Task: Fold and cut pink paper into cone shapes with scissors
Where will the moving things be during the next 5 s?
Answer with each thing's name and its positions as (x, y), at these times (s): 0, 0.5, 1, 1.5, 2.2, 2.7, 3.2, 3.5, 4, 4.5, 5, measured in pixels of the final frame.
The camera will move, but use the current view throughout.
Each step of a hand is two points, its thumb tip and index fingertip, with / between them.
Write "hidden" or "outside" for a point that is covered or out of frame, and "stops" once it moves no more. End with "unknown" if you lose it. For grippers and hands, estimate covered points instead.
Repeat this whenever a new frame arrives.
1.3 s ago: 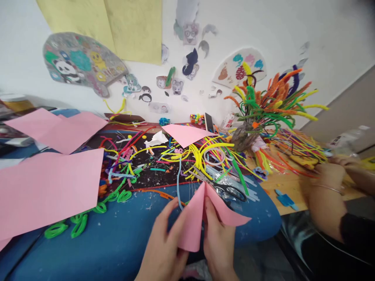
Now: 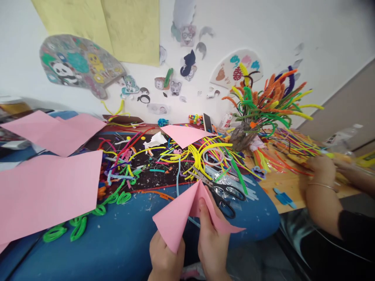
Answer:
pink paper piece rolled into a cone: (189, 210) (186, 212) (184, 219) (187, 219) (194, 222) (192, 223) (190, 233) (183, 238) (179, 234) stops
left hand: (170, 228)/(179, 240) (174, 233)/(185, 234) (179, 229)/(185, 212) (191, 240)/(207, 229) unknown
right hand: (201, 201)/(200, 188) (202, 209)/(204, 189) (199, 213)/(203, 191) (200, 210)/(205, 189) (213, 227)/(210, 217) (224, 230)/(221, 233) (225, 244)/(212, 244) (206, 237)/(198, 237) (202, 235)/(197, 236) (190, 229)/(183, 224) (188, 229)/(188, 225)

